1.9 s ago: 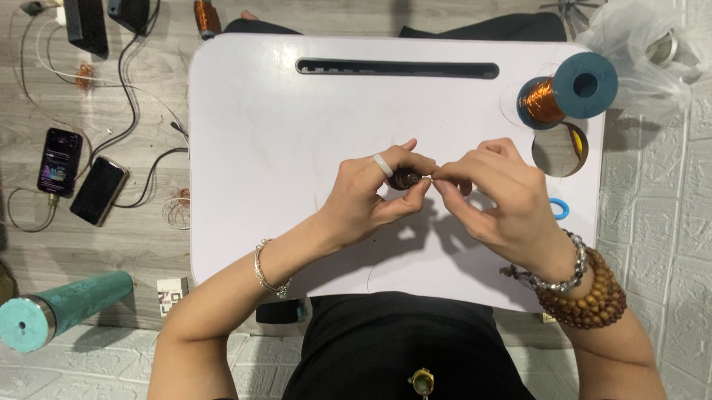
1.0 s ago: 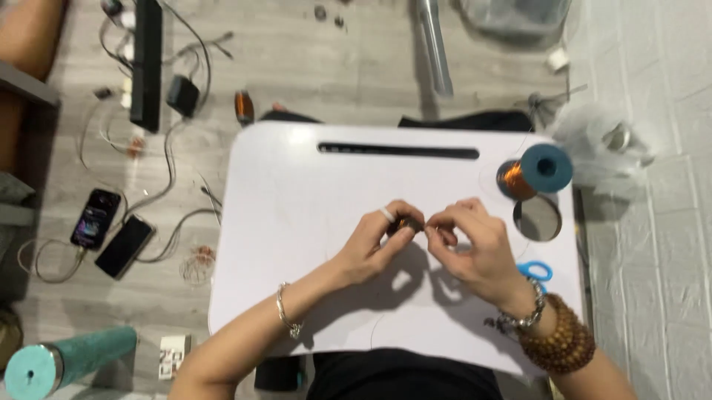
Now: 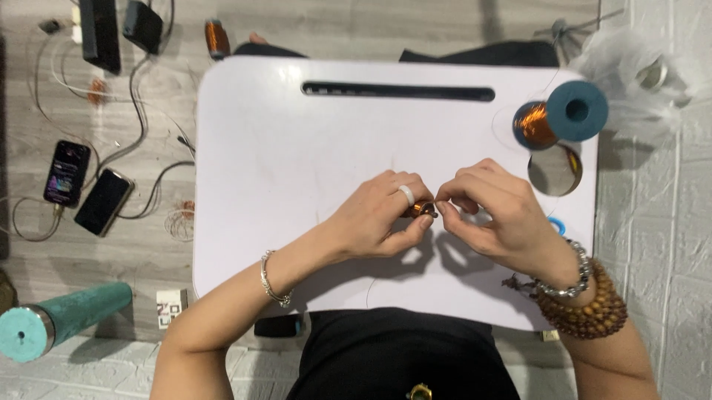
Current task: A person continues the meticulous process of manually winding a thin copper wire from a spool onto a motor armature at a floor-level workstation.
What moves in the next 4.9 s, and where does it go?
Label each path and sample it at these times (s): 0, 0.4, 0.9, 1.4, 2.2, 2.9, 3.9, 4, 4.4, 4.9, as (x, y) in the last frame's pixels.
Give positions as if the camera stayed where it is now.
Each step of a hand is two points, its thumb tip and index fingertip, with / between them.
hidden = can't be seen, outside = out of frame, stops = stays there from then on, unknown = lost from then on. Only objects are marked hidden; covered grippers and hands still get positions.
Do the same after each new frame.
copper-wound motor armature: (412, 209) (392, 210) (385, 216) (393, 222) (390, 226) (359, 187) (352, 205) (352, 203) (358, 204) (359, 204)
left hand: (431, 219)/(428, 209) (446, 236)/(423, 215) (451, 221)/(427, 207) (457, 221)/(436, 194) (449, 230)/(431, 211) (385, 181)/(388, 169) (421, 195)/(427, 188) (423, 194)/(428, 189) (416, 196)/(420, 188) (414, 195)/(419, 191)
right hand: (438, 204)/(437, 204) (448, 222)/(450, 221) (450, 221)/(452, 219) (456, 216)/(457, 221) (455, 222)/(456, 215) (467, 197)/(457, 195) (440, 190)/(436, 194) (438, 189)/(434, 192) (434, 193)/(429, 191) (428, 191)/(427, 188)

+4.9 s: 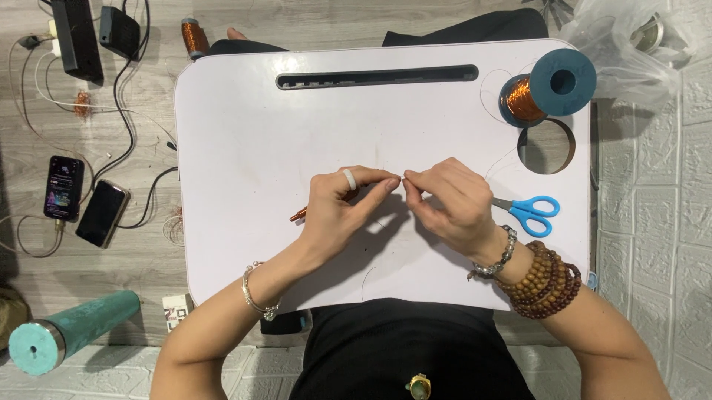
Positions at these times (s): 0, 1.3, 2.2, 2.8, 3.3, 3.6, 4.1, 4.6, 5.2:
copper-wound motor armature: (336, 199) (333, 201) (373, 185) (389, 201) (408, 220) stops
teal spool of copper wire: (544, 91) (544, 91) (544, 91) (544, 91) (544, 91) (551, 96) (564, 94) (571, 96) (571, 96)
left hand: (390, 185)/(395, 181) (394, 189)/(399, 187) (375, 178)/(378, 185) (427, 207)/(427, 203) (512, 114)/(516, 73) (563, 62)/(563, 54) (559, 112)/(516, 124) (539, 150)/(529, 163) (517, 156)/(520, 149)
right hand: (404, 180)/(402, 177) (415, 186)/(411, 185) (545, 173)/(558, 150) (573, 117)/(596, 107) (524, 174)/(521, 163) (497, 224)/(480, 220) (462, 299)/(453, 290) (430, 319)/(422, 308) (551, 165)/(585, 132)

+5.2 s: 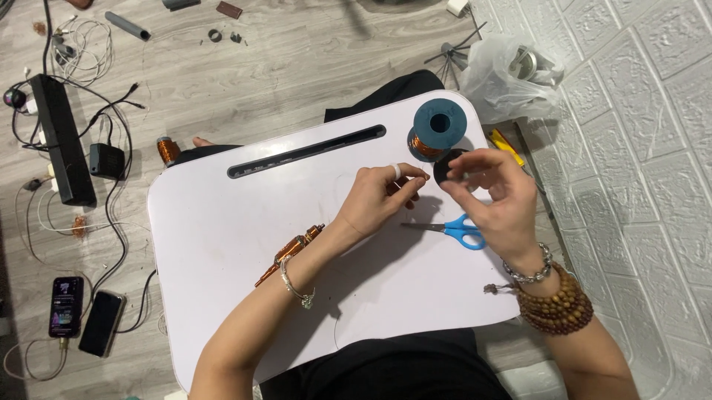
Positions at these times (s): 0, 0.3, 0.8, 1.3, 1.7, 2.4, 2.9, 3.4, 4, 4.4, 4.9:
left hand: (421, 184)/(425, 178) (410, 163)/(418, 161) (423, 127)/(429, 126) (398, 174)/(401, 171) (425, 177)/(422, 156) (406, 140)/(414, 159) (418, 156)/(421, 139) (425, 166)/(425, 144) (424, 173)/(424, 150) (421, 158)/(426, 147) (432, 164)/(430, 145)
right hand: (442, 185)/(455, 154) (464, 167)/(460, 159) (466, 170)/(470, 145) (455, 165)/(446, 145) (455, 163)/(438, 147) (433, 181)/(431, 148) (431, 186)/(426, 182) (429, 180)/(419, 174) (427, 172)/(423, 161) (448, 164)/(445, 165) (436, 166)/(433, 166)

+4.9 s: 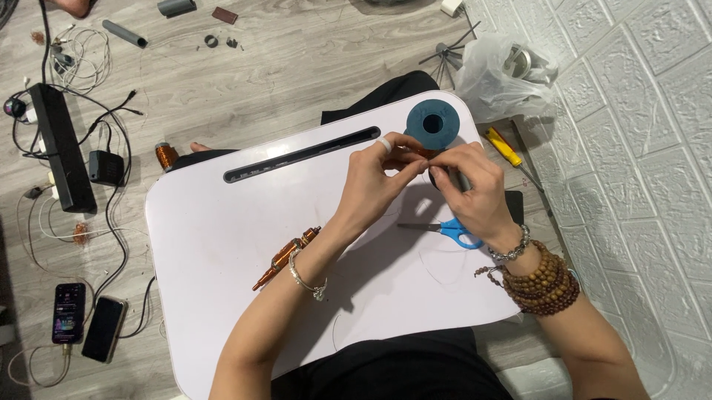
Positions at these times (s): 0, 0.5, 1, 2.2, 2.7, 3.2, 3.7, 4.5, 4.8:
teal spool of copper wire: (429, 130) (429, 130) (429, 130) (430, 130) (430, 127) (418, 135) (420, 131) (414, 131) (414, 131)
left hand: (427, 163)/(425, 144) (435, 165)/(428, 145) (412, 140)/(418, 141) (403, 133)/(404, 117) (433, 168)/(431, 171) (391, 120)/(391, 147) (391, 129)/(389, 123) (389, 150)/(394, 145) (399, 153)/(404, 163)
right hand: (431, 165)/(429, 165) (434, 164)/(427, 161) (447, 159)/(444, 153) (483, 194)/(481, 189) (475, 178)/(474, 172) (462, 89)/(461, 86) (474, 167)/(473, 165) (448, 143)/(447, 142) (425, 60)/(428, 57)

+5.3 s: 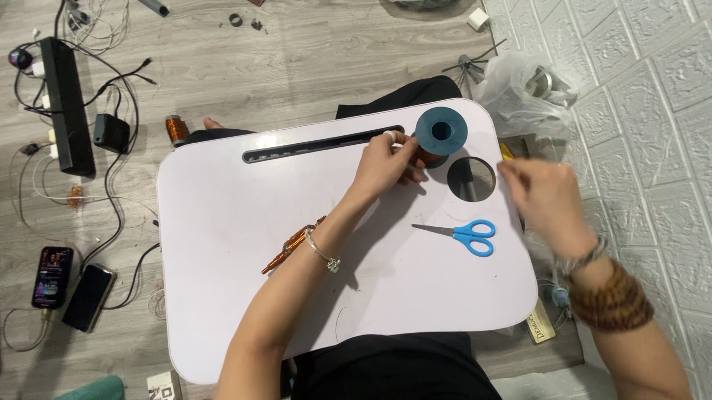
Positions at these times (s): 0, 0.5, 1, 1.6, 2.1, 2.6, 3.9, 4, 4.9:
left hand: (417, 141)/(419, 149) (425, 200)/(435, 196) (421, 142)/(422, 148) (411, 116)/(416, 128) (412, 160)/(407, 159) (363, 214)/(362, 195) (422, 158)/(416, 164) (420, 149)/(418, 160) (375, 178)/(375, 184)
right hand: (500, 173)/(501, 168) (428, 190)/(430, 191) (421, 101)/(431, 108) (467, 100)/(465, 112) (462, 173)/(462, 175) (425, 180)/(427, 186) (432, 98)/(422, 107) (446, 100)/(436, 100) (424, 177)/(430, 137)

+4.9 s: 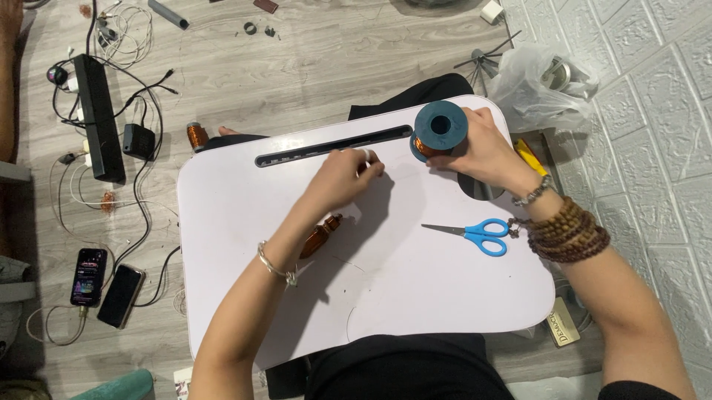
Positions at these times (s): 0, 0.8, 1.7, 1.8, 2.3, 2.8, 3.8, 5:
teal spool of copper wire: (436, 132) (409, 136) (412, 223) (409, 221) (410, 191) (402, 210) (406, 222) (405, 221)
left hand: (378, 169)/(380, 176) (386, 182)/(384, 181) (368, 195)/(367, 194) (370, 191)/(369, 192) (378, 195)/(377, 193) (376, 176)/(377, 176) (377, 173)/(379, 173) (365, 177)/(365, 178)
right hand: (427, 167)/(434, 128) (399, 165)/(415, 129) (433, 235)/(411, 205) (434, 229)/(409, 205) (417, 214)/(415, 175) (409, 233)/(399, 194) (391, 178)/(384, 184) (392, 249)/(392, 193)

